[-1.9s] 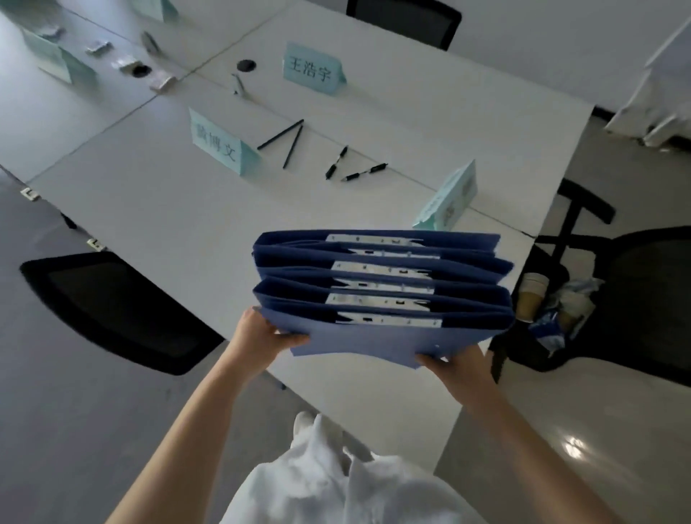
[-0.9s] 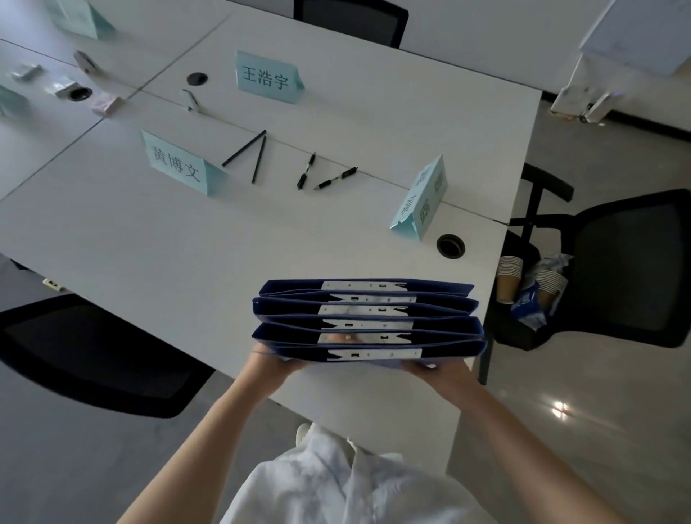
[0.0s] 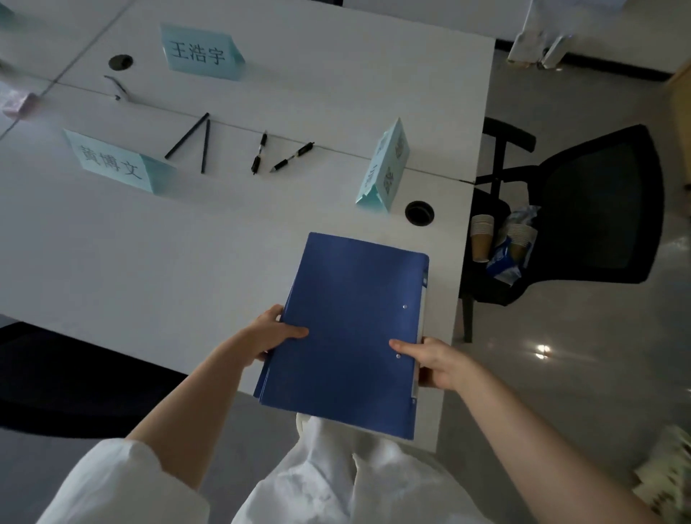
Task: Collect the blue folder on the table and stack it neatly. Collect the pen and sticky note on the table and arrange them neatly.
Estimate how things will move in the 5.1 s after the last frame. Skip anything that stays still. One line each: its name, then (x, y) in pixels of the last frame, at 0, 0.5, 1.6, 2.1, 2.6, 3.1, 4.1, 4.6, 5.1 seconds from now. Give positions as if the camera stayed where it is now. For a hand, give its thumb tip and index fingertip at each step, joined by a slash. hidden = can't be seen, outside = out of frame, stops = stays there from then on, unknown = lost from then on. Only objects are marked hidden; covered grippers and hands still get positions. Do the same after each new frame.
stack of blue folders: (348, 333) (351, 324) (363, 288) stops
black click pen: (259, 153) (259, 153) (259, 153) (259, 153) (263, 139) (176, 112) (174, 115) (119, 289) outside
black click pen: (292, 158) (292, 158) (292, 158) (292, 158) (290, 159) (230, 131) (221, 142) (200, 251) outside
dark pencil: (187, 136) (187, 136) (187, 136) (187, 136) (187, 136) (190, 123) (176, 106) (127, 287) outside
dark pencil: (205, 146) (205, 146) (205, 146) (205, 146) (205, 146) (205, 146) (219, 161) (194, 276) outside
left hand: (306, 332)/(296, 317) (312, 320)/(307, 322) (273, 248)/(271, 241) (244, 151)/(245, 147) (252, 145)/(253, 141) (178, 123)/(173, 120) (174, 115)/(173, 125) (116, 276)/(125, 276) outside
right hand: (386, 347)/(390, 352) (383, 338)/(384, 339) (360, 231)/(359, 236) (292, 153)/(292, 157) (288, 150)/(298, 153) (221, 132)/(225, 135) (216, 149)/(221, 152) (187, 259)/(186, 265) outside

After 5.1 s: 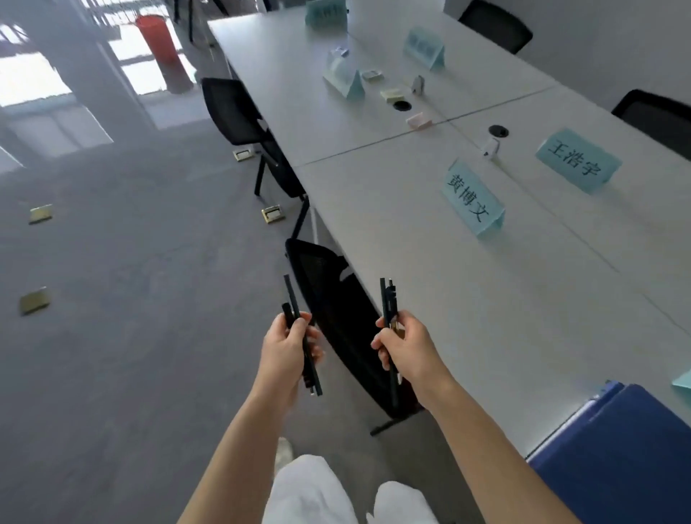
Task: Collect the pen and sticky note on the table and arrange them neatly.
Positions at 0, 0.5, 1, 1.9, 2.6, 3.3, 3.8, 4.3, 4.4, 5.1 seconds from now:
black click pen: (299, 344) (173, 263) (214, 159) (276, 77) (382, 76) (395, 88) (366, 32) (339, 43) (340, 44) (332, 19)
black click pen: (393, 322) (260, 243) (276, 152) (317, 91) (422, 106) (427, 110) (391, 52) (380, 69) (380, 70) (383, 49)
dark pencil: (302, 335) (178, 256) (222, 147) (282, 74) (389, 72) (401, 86) (370, 30) (343, 41) (344, 43) (336, 16)
dark pencil: (389, 340) (252, 260) (275, 156) (313, 92) (415, 111) (422, 113) (386, 61) (377, 77) (376, 78) (380, 57)
yellow sticky note pad: (392, 95) (392, 95) (392, 95) (392, 95) (392, 95) (396, 91) (368, 35) (342, 47) (343, 49) (337, 23)
pink sticky note pad: (418, 121) (418, 121) (418, 121) (418, 121) (418, 121) (418, 114) (383, 59) (374, 76) (373, 76) (378, 55)
blue sticky note pad: (339, 53) (339, 53) (339, 53) (339, 53) (339, 53) (339, 53) (339, 53) (339, 53) (344, 53) (340, 25)
pale green sticky note pad: (371, 75) (371, 75) (371, 75) (371, 75) (371, 75) (371, 75) (371, 75) (371, 75) (368, 75) (372, 54)
left hand: (301, 322)/(311, 319) (176, 242)/(185, 244) (227, 146)/(227, 147) (285, 73)/(285, 73) (385, 78)/(381, 77) (398, 90)/(391, 89) (370, 35)/(360, 37) (345, 46)/(334, 45) (346, 47)/(335, 47) (339, 25)/(329, 32)
right hand: (386, 334)/(379, 329) (249, 246)/(246, 251) (268, 145)/(269, 147) (314, 89)/(311, 87) (414, 103)/(420, 114) (410, 108)/(424, 119) (377, 49)/(386, 62) (371, 67)/(381, 80) (370, 71)/(384, 79) (369, 49)/(382, 59)

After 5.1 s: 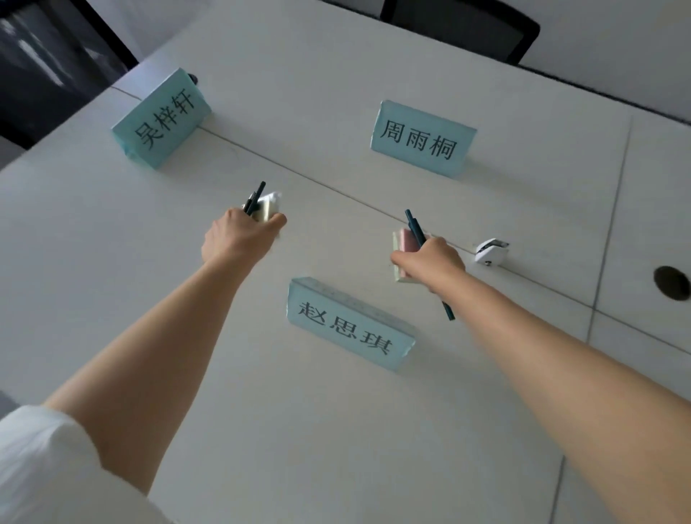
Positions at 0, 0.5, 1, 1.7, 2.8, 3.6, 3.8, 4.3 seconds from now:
black click pen: (247, 206) (283, 373) outside outside outside outside outside outside
black click pen: (419, 237) (461, 416) outside hidden hidden outside outside outside
dark pencil: (256, 198) (292, 350) outside outside outside outside outside outside
dark pencil: (430, 265) (471, 445) outside hidden hidden outside outside outside
yellow sticky note pad: (265, 210) (311, 393) outside outside outside outside outside outside
pink sticky note pad: (409, 251) (433, 405) outside hidden outside outside outside outside
blue sticky note pad: (274, 210) (324, 396) outside outside outside outside outside outside
pale green sticky note pad: (398, 257) (417, 413) outside hidden hidden outside outside outside
left hand: (278, 218)/(256, 236) (329, 406)/(308, 405) outside outside outside outside outside outside
right hand: (395, 257)/(416, 250) (413, 427)/(440, 414) outside unknown

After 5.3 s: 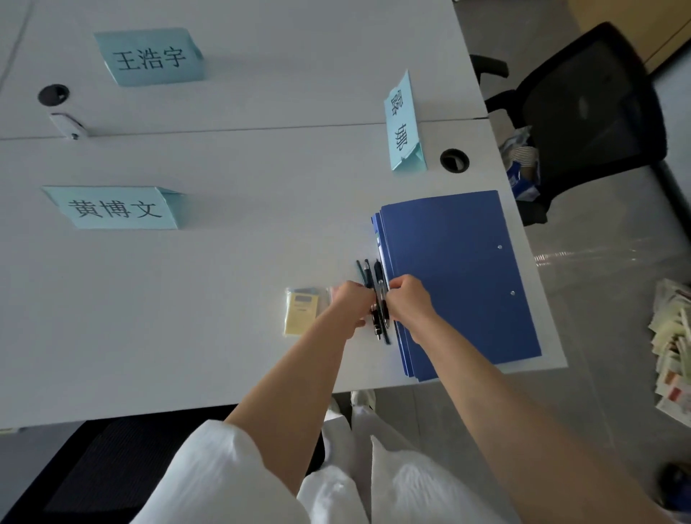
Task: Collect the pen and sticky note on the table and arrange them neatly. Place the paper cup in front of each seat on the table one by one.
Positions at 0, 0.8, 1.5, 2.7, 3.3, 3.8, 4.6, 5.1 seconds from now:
dark pencil: (367, 290) (371, 305) stops
stack of paper cups: hidden hidden (488, 170) (488, 170) (487, 168) (491, 164) (585, 122) (588, 141)
left hand: (370, 304)/(377, 299) (407, 328)/(418, 325) (584, 332)/(588, 323) (542, 169)/(527, 167) (494, 181)/(473, 182) (503, 181)/(479, 173) (607, 135)/(570, 98) (606, 159)/(577, 118)
right hand: (396, 298)/(386, 294) (491, 329)/(484, 319) (660, 313)/(646, 306) (547, 129)/(536, 130) (492, 145)/(484, 144) (500, 142)/(496, 150) (599, 101)/(585, 102) (607, 127)/(601, 117)

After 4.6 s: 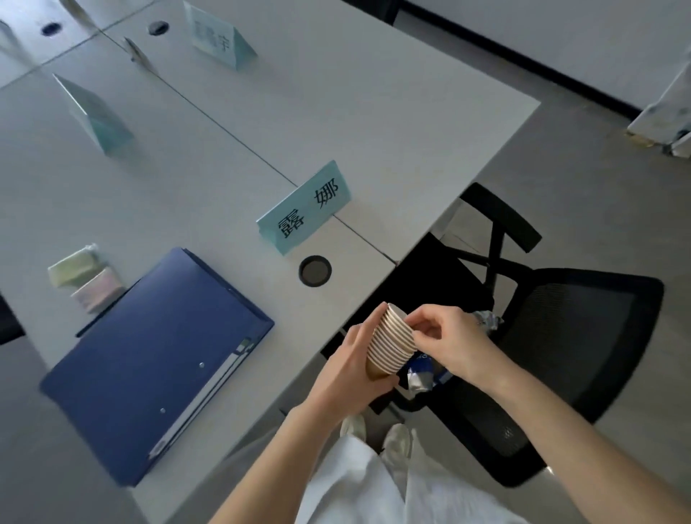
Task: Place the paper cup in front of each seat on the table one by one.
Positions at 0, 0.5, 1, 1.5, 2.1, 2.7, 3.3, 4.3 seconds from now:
stack of paper cups: (389, 341) (341, 357) (269, 333) (273, 334) (277, 439) outside outside outside
brown paper cup: hidden (358, 335) (354, 256) (355, 251) (353, 259) (353, 259) hidden hidden
left hand: (397, 378)/(383, 301) (342, 393)/(341, 321) (286, 363)/(246, 304) (291, 362)/(246, 305) (304, 459)/(239, 411) outside outside outside
right hand: (412, 333)/(401, 321) (357, 361)/(363, 345) (362, 259)/(363, 258) (352, 262)/(354, 255) (283, 429)/(264, 422) outside outside outside

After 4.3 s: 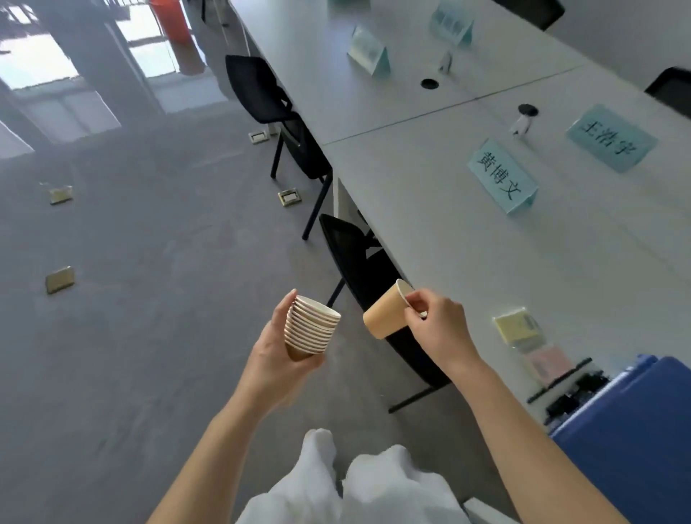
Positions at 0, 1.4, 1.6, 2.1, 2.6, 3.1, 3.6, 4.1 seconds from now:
stack of paper cups: (310, 327) (352, 172) (332, 162) (239, 114) (233, 72) (234, 20) (241, 23) (227, 25)
brown paper cup: (390, 310) (444, 223) (444, 223) (444, 223) hidden hidden hidden hidden
brown paper cup: hidden hidden hidden hidden (234, 31) (294, 29) (305, 36) (284, 1)
left hand: (323, 355)/(297, 290) (353, 194)/(352, 145) (332, 183)/(334, 135) (239, 134)/(241, 94) (235, 88)/(235, 55) (237, 35)/(232, 3) (244, 36)/(240, 8) (229, 38)/(226, 9)
right hand: (412, 308)/(407, 303) (392, 170)/(385, 170) (347, 149)/(341, 147) (248, 106)/(246, 104) (251, 61)/(253, 59) (309, 48)/(310, 48) (312, 63)/(313, 62) (233, 9)/(231, 11)

